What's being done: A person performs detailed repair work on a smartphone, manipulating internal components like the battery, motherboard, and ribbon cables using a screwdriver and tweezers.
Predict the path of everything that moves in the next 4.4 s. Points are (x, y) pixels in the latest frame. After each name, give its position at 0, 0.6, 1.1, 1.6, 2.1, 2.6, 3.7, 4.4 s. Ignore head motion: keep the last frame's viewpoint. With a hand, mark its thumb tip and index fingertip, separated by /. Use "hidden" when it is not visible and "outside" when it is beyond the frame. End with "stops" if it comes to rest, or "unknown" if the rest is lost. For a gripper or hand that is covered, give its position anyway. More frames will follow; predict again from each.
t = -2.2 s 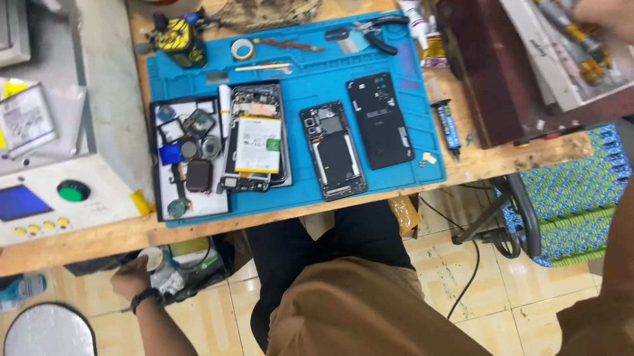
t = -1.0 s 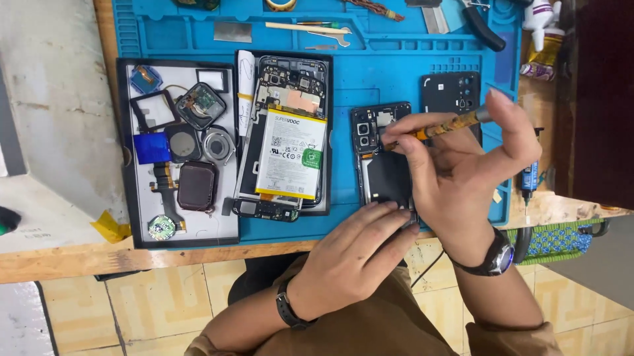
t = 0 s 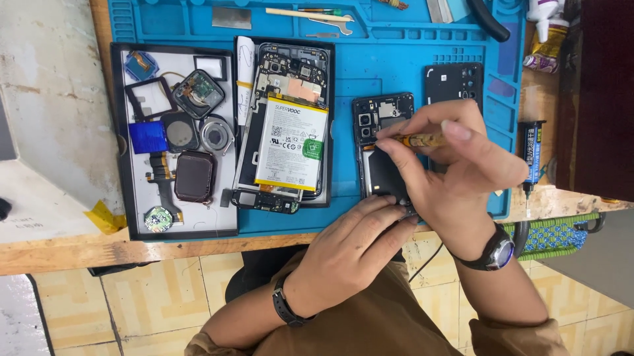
yellow patterned precision screwdriver: (420, 140) (410, 132) (422, 151) (446, 158) (423, 146) (434, 131) (543, 96) outside
left hand: (403, 231)/(413, 219) (397, 231)/(413, 220) (377, 213)/(365, 163) (430, 230)/(394, 121) (381, 223)/(375, 185) (368, 170)/(366, 157) (363, 140)/(373, 152) (448, 120)/(462, 136)
right hand: (387, 136)/(456, 121) (392, 137)/(424, 109) (441, 169)/(447, 135) (489, 193)/(452, 132) (407, 154)/(435, 118) (411, 142)/(459, 100) (516, 88)/(632, 53) outside

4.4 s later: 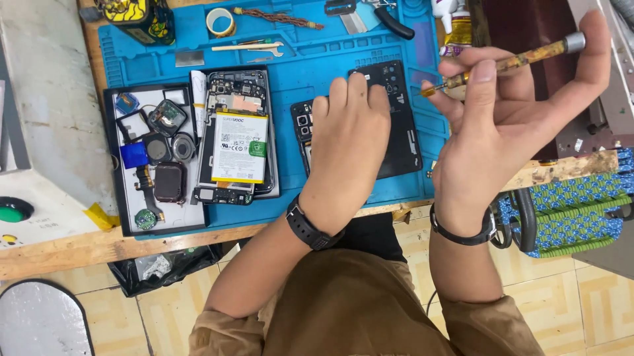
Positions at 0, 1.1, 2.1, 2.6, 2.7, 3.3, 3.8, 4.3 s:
yellow patterned precision screwdriver: (505, 64) (352, 83) (338, 105) (342, 107) (348, 107) (353, 106) (374, 90) (466, 60)
left hand: (359, 107)/(371, 118) (339, 209)/(335, 182) (338, 212)/(333, 186) (333, 156)/(331, 77) (311, 167)/(322, 122) (304, 176)/(306, 126) (339, 141)/(330, 123) (394, 121)/(384, 120)
right hand: (489, 57)/(589, 31) (341, 88)/(366, 49) (342, 123)/(346, 85) (356, 117)/(349, 86) (361, 115)/(356, 84) (343, 118)/(355, 81) (360, 102)/(390, 50) (454, 57)/(546, 21)

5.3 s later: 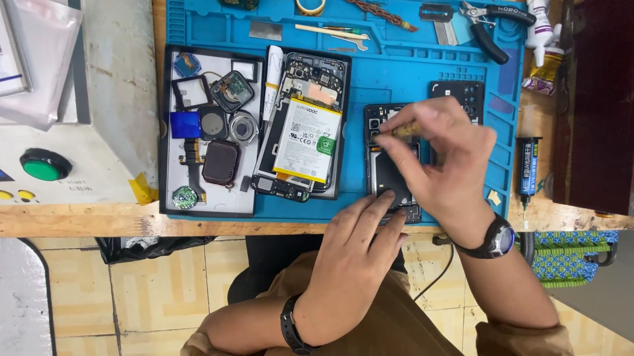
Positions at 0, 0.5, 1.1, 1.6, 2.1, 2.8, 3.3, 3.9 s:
yellow patterned precision screwdriver: (404, 131) (402, 140) (421, 155) (418, 152) (407, 130) (522, 93) (464, 97) (448, 116)
left hand: (403, 231)/(402, 216) (348, 172)/(358, 125) (390, 215)/(386, 123) (390, 199)/(368, 120) (368, 177)/(366, 157) (366, 142)/(369, 146) (366, 138)/(372, 150) (359, 140)/(369, 148)
right hand: (380, 137)/(412, 103) (404, 153)/(419, 121) (429, 162)/(422, 135) (425, 155)/(428, 126) (393, 145)/(420, 102) (491, 94)/(596, 53) (439, 108)/(492, 66) (435, 122)/(454, 90)

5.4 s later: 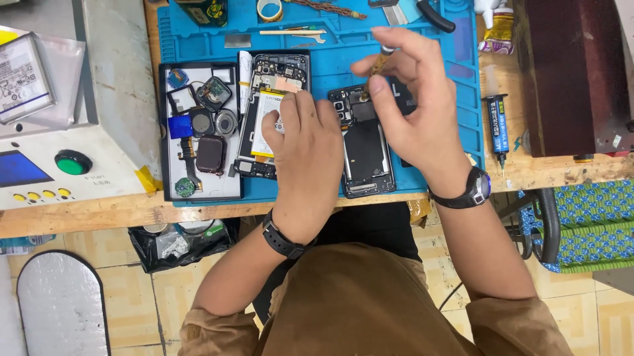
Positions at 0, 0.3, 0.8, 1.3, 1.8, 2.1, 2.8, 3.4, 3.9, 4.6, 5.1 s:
yellow patterned precision screwdriver: (377, 67) (375, 70) (404, 49) (447, 36) (412, 52) (410, 53) (387, 61) (372, 64) (378, 65) (387, 68) (391, 57)
left hand: (313, 114)/(322, 125) (327, 116)/(352, 38) (331, 101)/(339, 73) (342, 88)/(351, 96) (356, 76)/(356, 91) (357, 76)/(360, 90) (348, 118)/(364, 111) (353, 84)/(363, 70) (368, 83)/(341, 10) (363, 91)/(345, 33) (372, 77)/(344, 7)
right hand: (375, 76)/(379, 37) (368, 85)/(373, 41) (387, 63)/(429, 5) (429, 40)/outside (399, 64)/(436, 9) (396, 65)/(432, 16) (398, 44)/(404, 29) (378, 53)/(366, 27) (414, 63)/(389, 38) (426, 50)/(392, 34) (408, 44)/(391, 13)

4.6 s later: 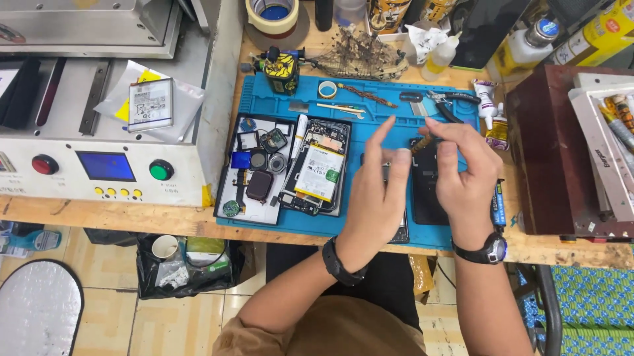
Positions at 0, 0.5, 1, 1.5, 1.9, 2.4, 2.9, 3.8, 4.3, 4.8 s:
yellow patterned precision screwdriver: (420, 144) (422, 138) (425, 134) (468, 122) (476, 124) (447, 129) (439, 131) (428, 139) (431, 136) (473, 126)
left hand: (406, 155)/(393, 119) (410, 149)/(395, 104) (383, 157)/(389, 149) (393, 153)/(398, 155) (402, 154)/(404, 162) (390, 160)/(406, 150) (390, 160)/(404, 152) (392, 162)/(402, 150) (406, 158)/(400, 154) (396, 154)/(398, 159)
right hand: (448, 137)/(425, 124) (435, 132)/(426, 112) (415, 146)/(427, 110) (455, 128)/(495, 95) (460, 130)/(502, 96) (433, 140)/(461, 103) (424, 142)/(448, 108) (426, 147)/(429, 118) (422, 145)/(435, 115) (461, 128)/(504, 99)

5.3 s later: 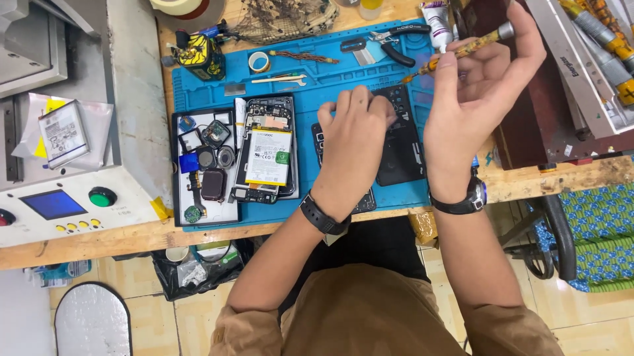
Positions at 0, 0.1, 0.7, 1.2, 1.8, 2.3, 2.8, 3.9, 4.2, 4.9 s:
yellow patterned precision screwdriver: (461, 52) (464, 51) (317, 116) (307, 119) (304, 126) (299, 135) (310, 130) (382, 86) (396, 84) (506, 64)
left hand: (380, 117)/(383, 118) (386, 116)/(385, 118) (276, 268)/(295, 251) (333, 275)/(351, 261) (324, 273)/(358, 275) (284, 335)/(325, 330) (291, 183)/(283, 185) (301, 140)/(307, 155) (302, 136)/(306, 139) (369, 133)/(378, 130)
right hand: (452, 52)/(514, 13) (457, 52)/(520, 12) (316, 124)/(317, 87) (306, 128)/(303, 94) (308, 136)/(294, 103) (303, 147)/(296, 119) (313, 139)/(303, 111) (375, 83)/(406, 48) (391, 75)/(426, 42) (513, 59)/(582, 49)

